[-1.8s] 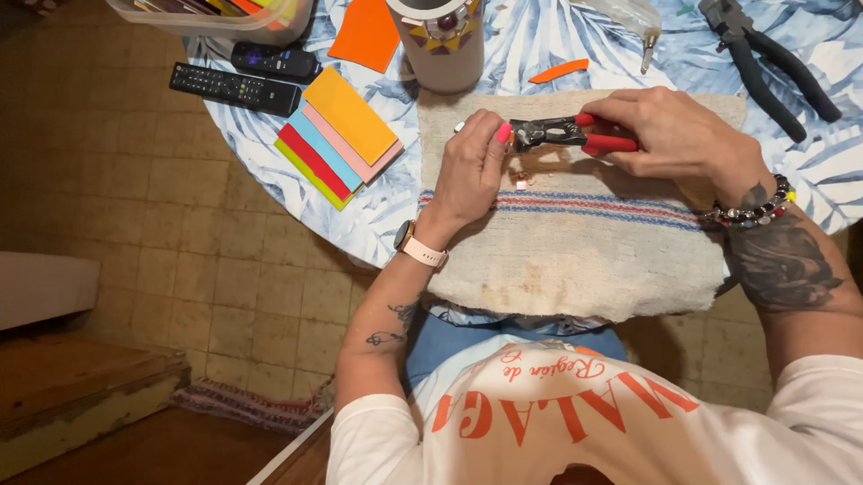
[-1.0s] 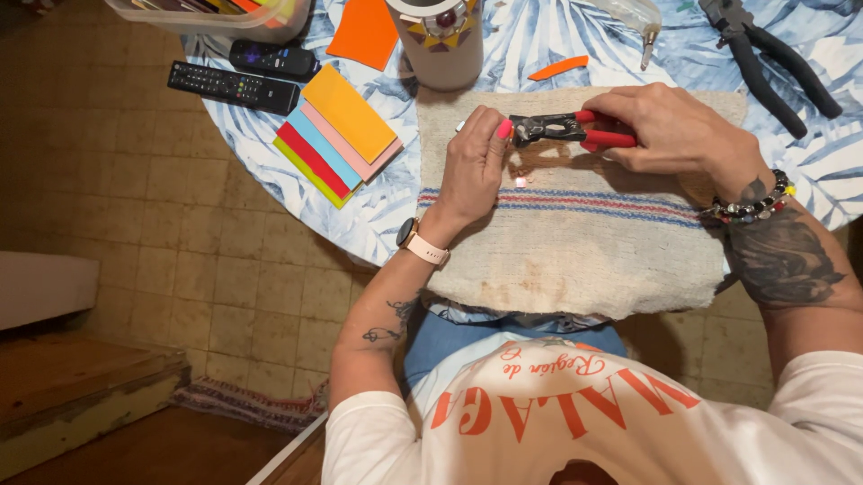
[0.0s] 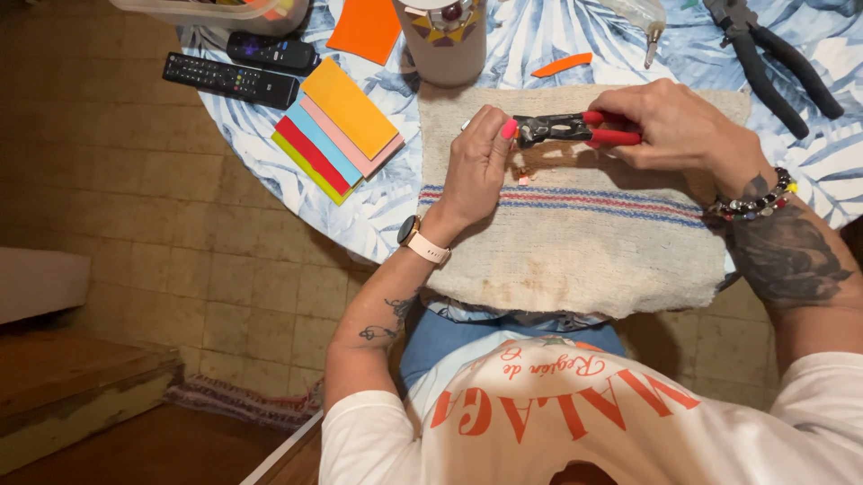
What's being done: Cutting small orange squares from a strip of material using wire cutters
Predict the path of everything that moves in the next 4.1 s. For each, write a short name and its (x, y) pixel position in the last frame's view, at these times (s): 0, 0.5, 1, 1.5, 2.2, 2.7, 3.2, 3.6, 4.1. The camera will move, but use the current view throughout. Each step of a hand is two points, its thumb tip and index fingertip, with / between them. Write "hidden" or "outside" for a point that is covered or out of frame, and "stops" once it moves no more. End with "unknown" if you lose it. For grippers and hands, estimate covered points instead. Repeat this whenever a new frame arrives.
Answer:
red-handled cutters: (578, 127) (585, 100) (583, 92) (577, 97) (582, 114) (575, 122) stops
left hand: (509, 126)/(508, 148) (514, 120)/(526, 129) (505, 112)/(533, 119) (510, 121)/(519, 119) (506, 119)/(511, 112) (506, 115)/(508, 115) (509, 116)/(508, 117) stops
right hand: (603, 147)/(594, 124) (607, 126)/(600, 102) (601, 125)/(591, 101) (586, 126)/(584, 98) (609, 138)/(592, 103) (612, 148)/(587, 108) stops

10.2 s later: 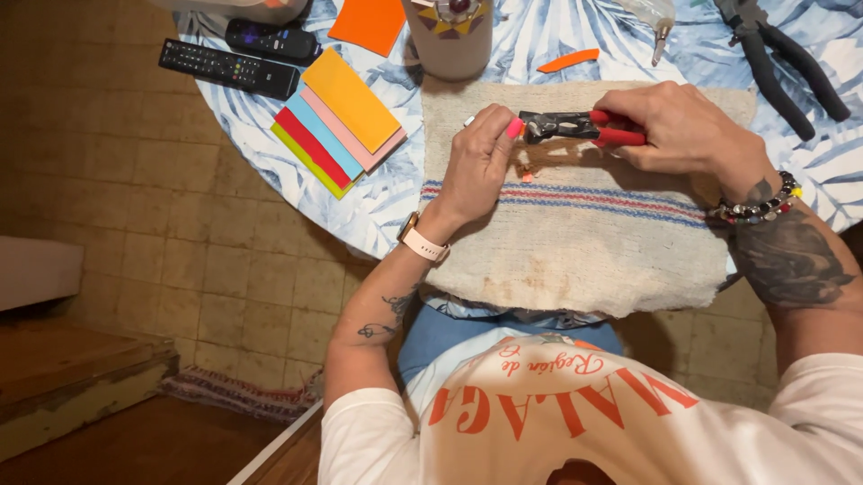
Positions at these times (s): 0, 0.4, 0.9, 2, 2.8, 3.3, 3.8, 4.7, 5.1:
red-handled cutters: (584, 125) (582, 126) (583, 127) (588, 99) (582, 117) (572, 120) stops
small orange square piece: (523, 131) (522, 131) (525, 133) (527, 128) (508, 120) stops
left hand: (514, 124)/(507, 147) (515, 124)/(508, 147) (516, 125)/(507, 148) (525, 122)/(544, 125) (498, 115)/(505, 139) stops
right hand: (616, 149)/(603, 121) (614, 154)/(596, 112) (620, 153)/(602, 118) (595, 126)/(599, 109) (613, 144)/(597, 111) (601, 148)/(586, 110) (603, 152)/(584, 112) stops

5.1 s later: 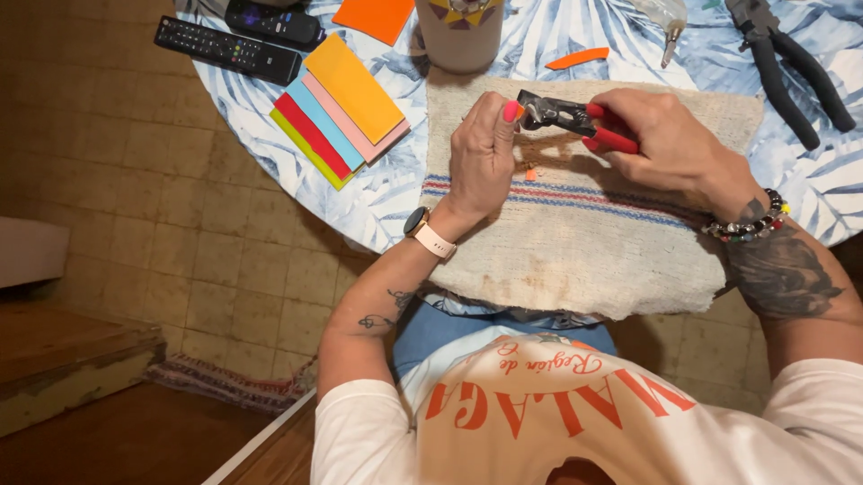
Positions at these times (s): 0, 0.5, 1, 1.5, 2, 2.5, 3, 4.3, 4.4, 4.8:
red-handled cutters: (580, 119) (595, 94) (606, 100) (577, 137) (577, 134) (591, 107) (591, 118) (591, 121) (592, 122) (590, 132)
small orange square piece: (520, 112) (521, 111) (539, 127) (536, 124) (533, 121) (530, 118) (528, 111) (533, 120) (534, 121) hidden
left hand: (509, 109)/(511, 129) (519, 105)/(507, 125) (533, 117)/(544, 121) (548, 141)/(533, 118) (555, 143)/(548, 135) (520, 117)/(526, 100) (517, 111)/(525, 97) (524, 117)/(531, 109) (526, 118)/(531, 111) (531, 127)/(522, 141)
right hand: (608, 148)/(594, 117) (606, 127)/(602, 97) (599, 134)/(586, 115) (552, 170)/(570, 117) (572, 150)/(577, 114) (614, 136)/(603, 109) (618, 145)/(603, 117) (617, 150)/(601, 113) (615, 148)/(604, 116) (626, 156)/(604, 122)

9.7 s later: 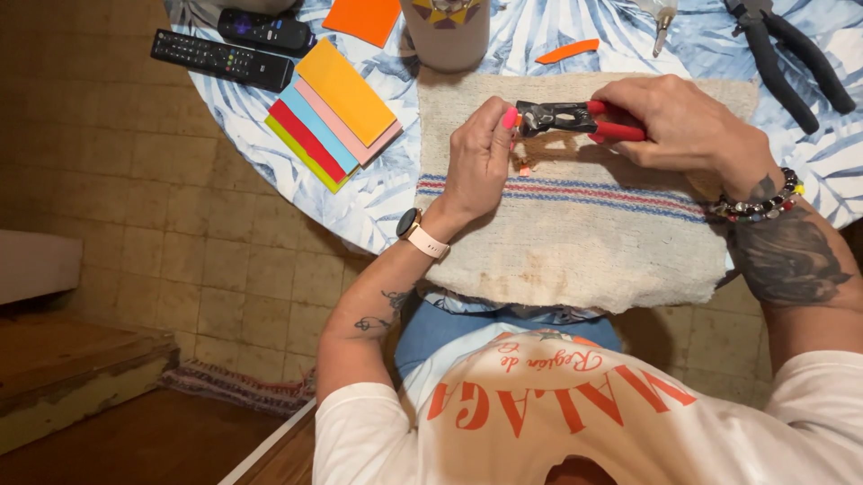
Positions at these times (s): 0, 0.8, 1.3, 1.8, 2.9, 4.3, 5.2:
red-handled cutters: (581, 119) (590, 85) (587, 83) (610, 62) (596, 77) (578, 99) (571, 116)
small orange square piece: (519, 121) (529, 124) (520, 120) (529, 116) (548, 132) (549, 142) (512, 111)
left hand: (507, 114)/(511, 139) (526, 118)/(527, 121) (516, 113)/(523, 105) (512, 110)/(523, 98) (541, 140)/(542, 117) (547, 136)/(554, 151) (502, 106)/(500, 137)
right hand: (621, 145)/(599, 111) (601, 125)/(597, 92) (594, 126)/(592, 89) (591, 121)/(601, 89) (560, 138)/(567, 101) (554, 147)/(566, 106) (600, 139)/(586, 107)

